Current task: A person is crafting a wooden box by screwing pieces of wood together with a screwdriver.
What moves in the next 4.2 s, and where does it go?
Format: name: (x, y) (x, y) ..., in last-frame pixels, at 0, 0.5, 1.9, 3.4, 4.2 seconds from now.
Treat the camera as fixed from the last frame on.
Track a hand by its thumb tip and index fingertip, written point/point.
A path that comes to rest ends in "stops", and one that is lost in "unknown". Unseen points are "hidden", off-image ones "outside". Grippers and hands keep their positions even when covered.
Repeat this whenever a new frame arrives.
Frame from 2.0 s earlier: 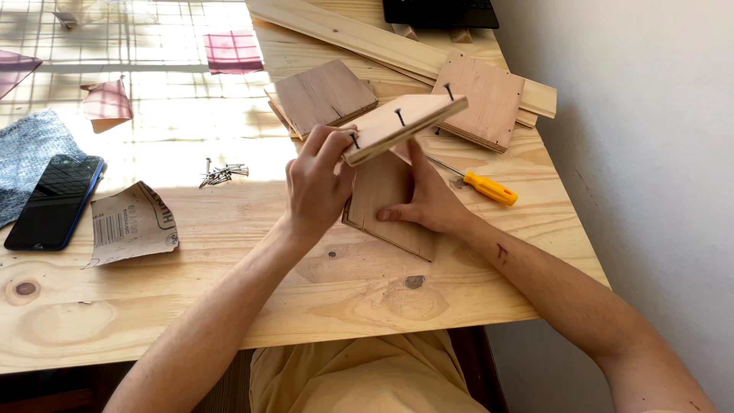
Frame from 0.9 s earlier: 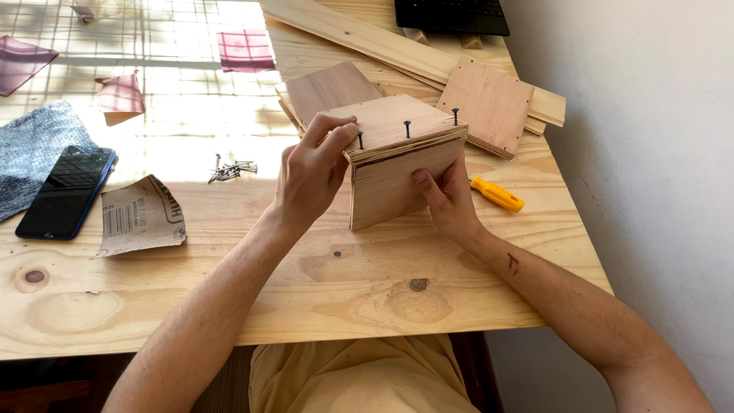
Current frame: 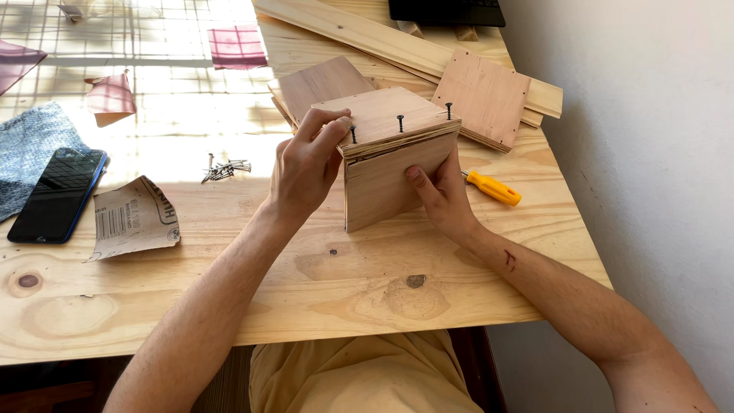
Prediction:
plywood panel with three black screws: (389, 117) (387, 115) (294, 50) (327, 71) (332, 78)
plain square plywood panel: (393, 184) (394, 183) (334, 211) stops
square plywood panel with dark grain streaks: (322, 86) (322, 86) (322, 86) (413, 220) (368, 147)
left hand: (345, 136)/(349, 131) (341, 133)/(348, 131) (250, 69)/(242, 73) (278, 91)/(273, 92) (287, 93)/(280, 98)
right hand: (411, 162)/(423, 135) (409, 165)/(422, 137) (381, 171)/(400, 143) (413, 265)/(383, 177) (364, 206)/(368, 92)

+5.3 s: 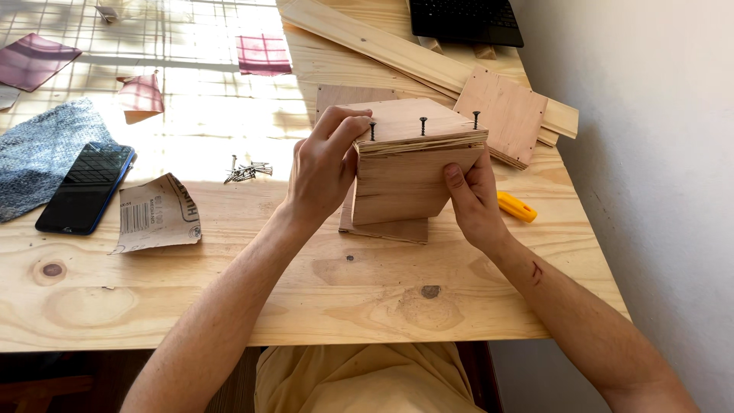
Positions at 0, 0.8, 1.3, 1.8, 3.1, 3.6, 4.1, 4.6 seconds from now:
plywood panel with three black screws: (413, 123) (414, 120) (415, 121) (415, 122) (414, 121) (415, 119) (413, 114) (413, 107)
right hand: (455, 164)/(458, 135) (456, 164)/(454, 135) (453, 165)/(450, 134) (452, 166)/(451, 132) (440, 170)/(474, 127) (455, 163)/(482, 124) (455, 164)/(483, 113) (454, 167)/(481, 128)

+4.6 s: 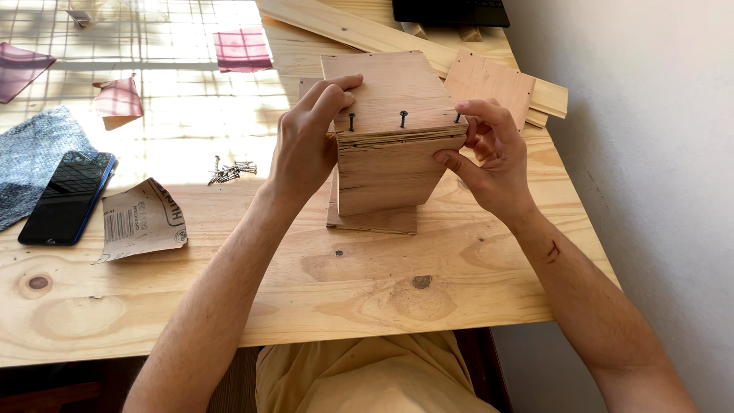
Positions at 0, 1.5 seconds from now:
left hand: (340, 117)/(347, 109) (358, 107)/(371, 93)
right hand: (436, 154)/(460, 112) outside

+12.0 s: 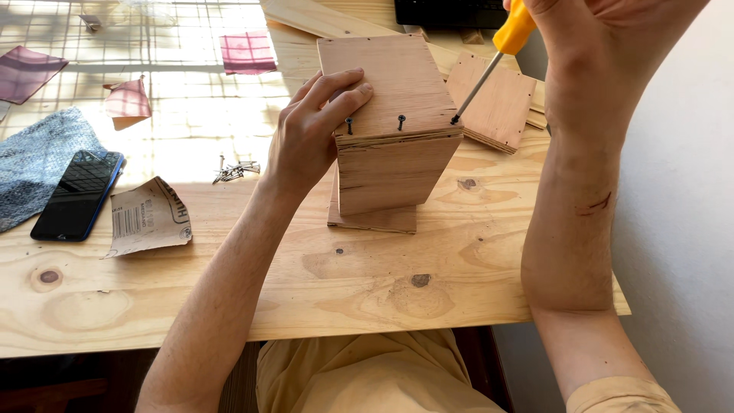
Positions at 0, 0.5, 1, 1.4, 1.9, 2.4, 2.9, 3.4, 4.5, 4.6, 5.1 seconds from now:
yellow-handled screwdriver: hidden hidden (498, 43) (509, 31) (502, 39) (503, 33) (505, 43) (509, 28) (518, 54) (483, 97) (503, 20)
left hand: (352, 102)/(366, 93) (347, 103)/(367, 93) (354, 103)/(365, 92) (350, 103)/(365, 93) (354, 104)/(365, 91) (351, 103)/(366, 93) (353, 104)/(364, 91) (359, 111)/(373, 95) (355, 110)/(367, 94) (355, 105)/(366, 93) (331, 108)/(359, 89)

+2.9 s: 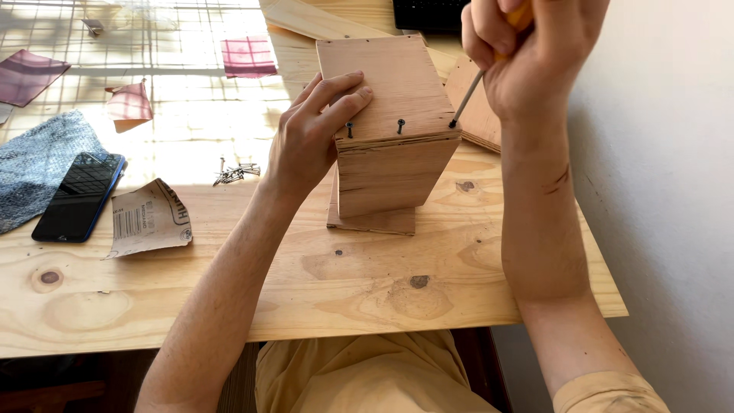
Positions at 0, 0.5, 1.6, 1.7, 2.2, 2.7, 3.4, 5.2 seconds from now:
plywood panel with three black screws: (387, 89) (394, 91) (388, 88) (388, 89) (387, 90) (389, 86) (377, 84) (362, 59)
square plywood panel with dark grain streaks: (391, 178) (395, 181) (392, 178) (392, 179) (392, 179) (396, 177) (388, 176) (372, 160)
yellow-handled screwdriver: (503, 46) (507, 31) (517, 57) (482, 99) (502, 24) (492, 35) (404, 11) (437, 24)
left hand: (354, 106)/(365, 94) (360, 113)/(373, 97) (356, 112)/(368, 97) (356, 108)/(367, 95) (333, 111)/(360, 92) (343, 129)/(357, 105) (349, 133)/(360, 111) (347, 125)/(338, 102)
right hand: outside/(522, 16) outside/(511, 4) outside/(561, 17) outside outside outside outside outside

